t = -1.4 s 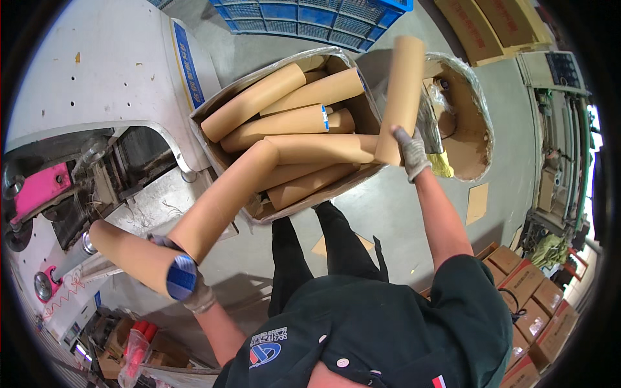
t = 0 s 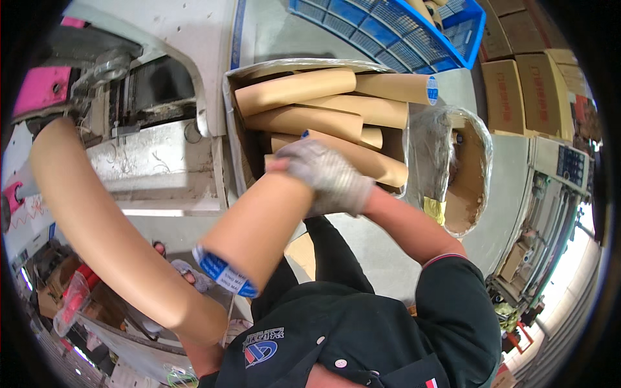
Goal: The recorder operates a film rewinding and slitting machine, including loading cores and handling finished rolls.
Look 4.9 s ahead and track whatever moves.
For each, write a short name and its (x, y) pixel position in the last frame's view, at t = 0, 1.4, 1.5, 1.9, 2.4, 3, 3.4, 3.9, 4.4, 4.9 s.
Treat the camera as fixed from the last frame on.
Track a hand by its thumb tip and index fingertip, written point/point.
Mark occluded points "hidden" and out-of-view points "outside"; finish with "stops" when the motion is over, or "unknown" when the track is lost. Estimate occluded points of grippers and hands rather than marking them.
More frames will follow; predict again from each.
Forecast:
plastic-wrapped cardboard box of cores: (315, 136) (315, 136) (315, 136) (315, 136) (311, 142) (306, 146) (334, 228) (406, 301) (452, 321) (487, 305)
brown cardboard core with blue lining: (396, 87) (394, 87) (406, 88) (348, 70) (361, 80) stops
brown cardboard core with blue lining: (107, 228) (325, 101) (322, 104) (323, 110) stops
brown cardboard core with blue lining: (257, 231) (318, 196) stops
left hand: (150, 261)/(194, 256) (328, 117)/(340, 84) (326, 121)/(339, 84) (316, 142)/(320, 114) (282, 67)/(276, 59) (285, 65)/(276, 59) (366, 156)/(362, 139) (468, 286)/(475, 280) (500, 308)/(504, 304) (523, 298)/(527, 295)
right hand: (295, 204)/(277, 169) (401, 103)/(405, 101) (402, 109)/(408, 104) (330, 82)/(332, 77) (332, 209)/(321, 219) (315, 221)/(313, 222) (315, 306)/(302, 307) (369, 356)/(351, 357) (424, 360)/(413, 359) (465, 337)/(459, 336)

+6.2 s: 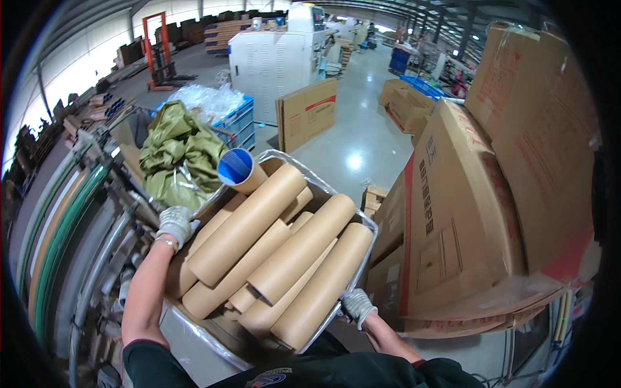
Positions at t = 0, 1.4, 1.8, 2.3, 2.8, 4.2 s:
plastic-wrapped cardboard box of cores: (267, 260) (358, 118) (373, 101) (375, 81) (367, 67) (340, 52)
left hand: (197, 223)/(188, 221) (347, 96)/(344, 95) (363, 85)/(359, 84) (362, 70)/(359, 70) (352, 59)/(348, 57) (329, 47)/(327, 46)
right hand: (336, 291)/(338, 307) (379, 149)/(372, 156) (394, 124)/(390, 129) (395, 96)/(392, 99) (386, 78)/(386, 81) (354, 57)/(355, 59)

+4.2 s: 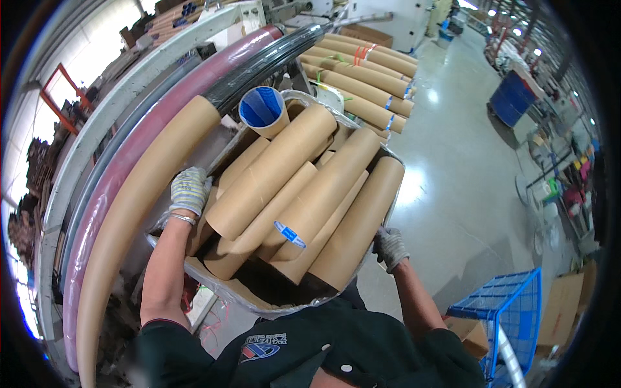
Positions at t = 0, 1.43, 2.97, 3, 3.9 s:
plastic-wrapped cardboard box of cores: (281, 206) (278, 183) (264, 202) (264, 203) (261, 189)
brown cardboard core with blue lining: (265, 113) (405, 77) (350, 34) (344, 34) (256, 76)
left hand: (212, 185)/(200, 181) (181, 193)/(188, 189) (254, 290)/(251, 295) (256, 290)/(255, 291) (235, 273)/(221, 275)
right hand: (376, 224)/(373, 242) (466, 67)/(465, 57) (377, 21)/(366, 25) (368, 21)/(356, 25) (293, 42)/(276, 49)

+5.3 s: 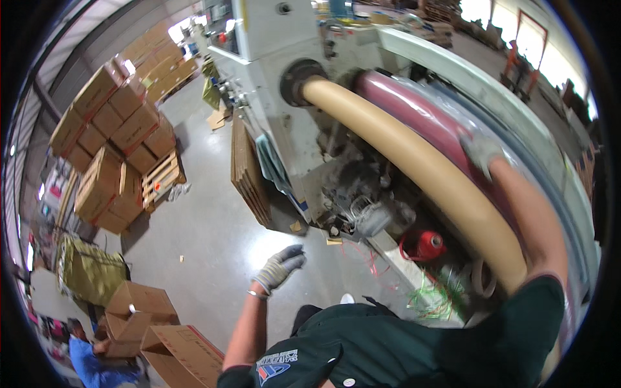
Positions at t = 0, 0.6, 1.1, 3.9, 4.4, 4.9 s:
left hand: (303, 258)/(301, 249) (240, 82)/(244, 91) (216, 76)/(223, 79) (258, 70)/(247, 59) (264, 72)/(251, 60) (265, 76)/(253, 62)
right hand: (461, 130)/(475, 132) (494, 153)/(510, 162) (508, 170)/(518, 183) (341, 307)/(341, 315) (317, 287)/(316, 292) (312, 303)/(312, 306)

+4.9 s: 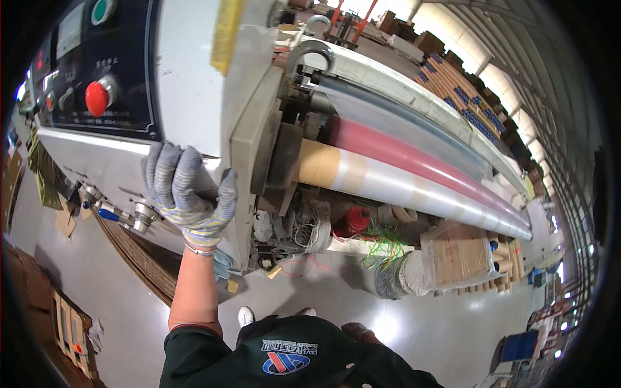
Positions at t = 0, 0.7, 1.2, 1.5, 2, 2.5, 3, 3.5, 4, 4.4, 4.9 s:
left hand: (225, 169)/(197, 150) (231, 165)/(204, 146) (228, 164)/(199, 143) (222, 164)/(191, 144) (215, 165)/(184, 146) (210, 165)/(178, 146) (224, 169)/(194, 149) (210, 157)/(181, 140) (210, 153)/(181, 135) (203, 163)/(176, 141) (423, 294)/(432, 284)
right hand: (342, 329)/(341, 331) (330, 324)/(327, 325) (333, 332)/(330, 333) (327, 329)/(326, 330) (326, 332)/(325, 333) (325, 329)/(325, 329) (324, 330)/(326, 329) (321, 327)/(322, 327) (320, 335)/(321, 335) (324, 349)/(322, 346) (368, 352)/(364, 353)

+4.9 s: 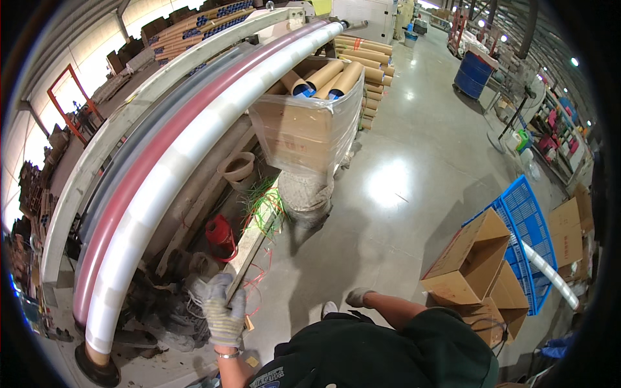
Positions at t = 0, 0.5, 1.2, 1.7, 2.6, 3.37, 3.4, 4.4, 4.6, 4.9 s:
plastic-wrapped cardboard box of cores: (309, 118) (309, 118) (317, 103) (323, 96) (330, 80) (339, 65) (340, 65) (349, 44) (356, 34) (364, 25)
brown cardboard core with blue lining: (346, 80) (346, 80) (346, 80) (347, 80) (339, 90) (342, 93) (342, 93) (344, 89) (346, 85) (367, 31)
left hand: (240, 294)/(231, 282) (308, 189)/(305, 176) (301, 96)/(281, 92) (282, 103)/(270, 106) (317, 113)/(309, 111) (319, 114)/(314, 114) (319, 113)/(315, 114) (323, 115)/(317, 116) (323, 111)/(318, 112) (333, 108)/(326, 101)
right hand: (347, 302)/(349, 302) (377, 262)/(379, 266) (373, 136)/(370, 138) (356, 85)/(352, 75) (347, 97)/(331, 86) (349, 102)/(334, 89) (349, 102)/(334, 89) (350, 97)/(337, 86) (347, 87)/(338, 81) (385, 39)/(371, 35)

